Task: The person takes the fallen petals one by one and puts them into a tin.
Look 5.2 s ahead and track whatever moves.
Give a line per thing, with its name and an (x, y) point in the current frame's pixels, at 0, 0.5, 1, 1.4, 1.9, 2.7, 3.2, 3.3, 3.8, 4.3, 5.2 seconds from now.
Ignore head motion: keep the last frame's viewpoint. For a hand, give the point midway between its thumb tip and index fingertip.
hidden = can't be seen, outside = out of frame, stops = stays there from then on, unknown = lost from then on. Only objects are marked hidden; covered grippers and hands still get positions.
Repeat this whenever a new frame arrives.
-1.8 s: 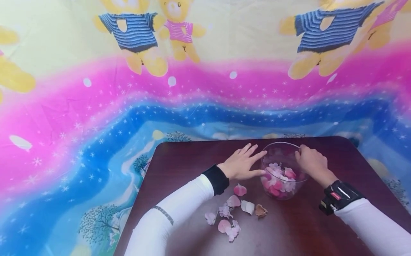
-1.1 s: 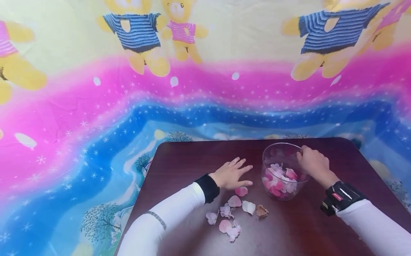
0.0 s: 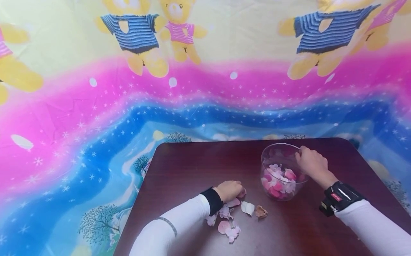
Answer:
deep pink petal: (241, 193) (235, 197) (235, 190) (240, 181) (250, 178) (275, 162) hidden hidden hidden hidden hidden
left hand: (238, 198) (234, 200) (235, 191) (238, 181) (247, 177) (272, 161) (290, 161) (293, 165) unknown

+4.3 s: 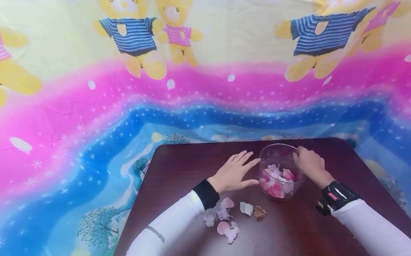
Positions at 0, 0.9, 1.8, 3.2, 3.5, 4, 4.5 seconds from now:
ruffled lilac blossom: (223, 213) (223, 213) (221, 218) (220, 194) (222, 187) (230, 176) (244, 165)
light pink petal: (227, 203) (227, 203) (227, 203) (221, 198) (222, 203) stops
left hand: (260, 171) (235, 197) (222, 211) (222, 189) (226, 183) (233, 173) (247, 159)

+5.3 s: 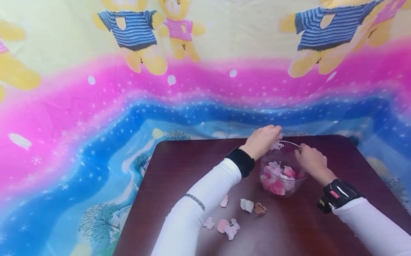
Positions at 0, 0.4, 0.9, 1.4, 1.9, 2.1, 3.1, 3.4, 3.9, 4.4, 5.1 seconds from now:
left hand: (280, 138) (291, 153) (286, 152) (273, 157) (261, 164) (254, 168) (235, 200) (230, 204) (227, 205) (226, 206) (239, 190)

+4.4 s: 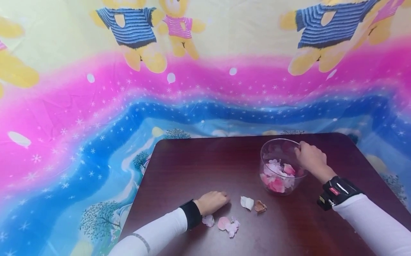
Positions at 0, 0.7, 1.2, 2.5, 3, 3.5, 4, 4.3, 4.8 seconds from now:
left hand: (226, 204) (239, 188) (258, 176) (287, 168) (273, 169) unknown

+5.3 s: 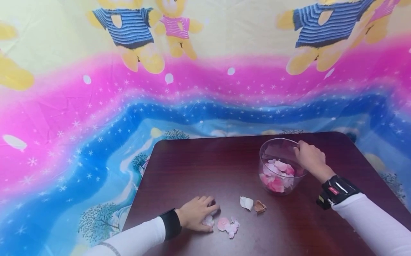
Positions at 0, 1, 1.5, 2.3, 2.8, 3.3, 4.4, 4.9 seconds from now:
small lilac blossom: (208, 221) (214, 218) (216, 209) (236, 176) (256, 170) (269, 161) hidden hidden
left hand: (217, 219) (215, 220) (214, 210) (235, 179) (253, 171) (268, 160) (289, 168) unknown

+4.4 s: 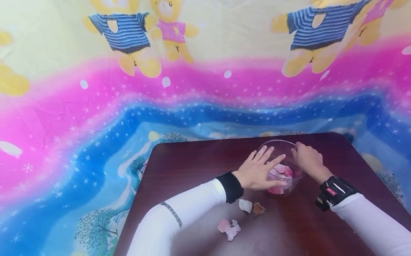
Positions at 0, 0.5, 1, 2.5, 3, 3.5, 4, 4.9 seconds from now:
lilac blossom with round pink petal: (229, 229) (229, 229) (229, 229) (229, 229) (229, 229) (229, 233) (227, 235) (234, 216)

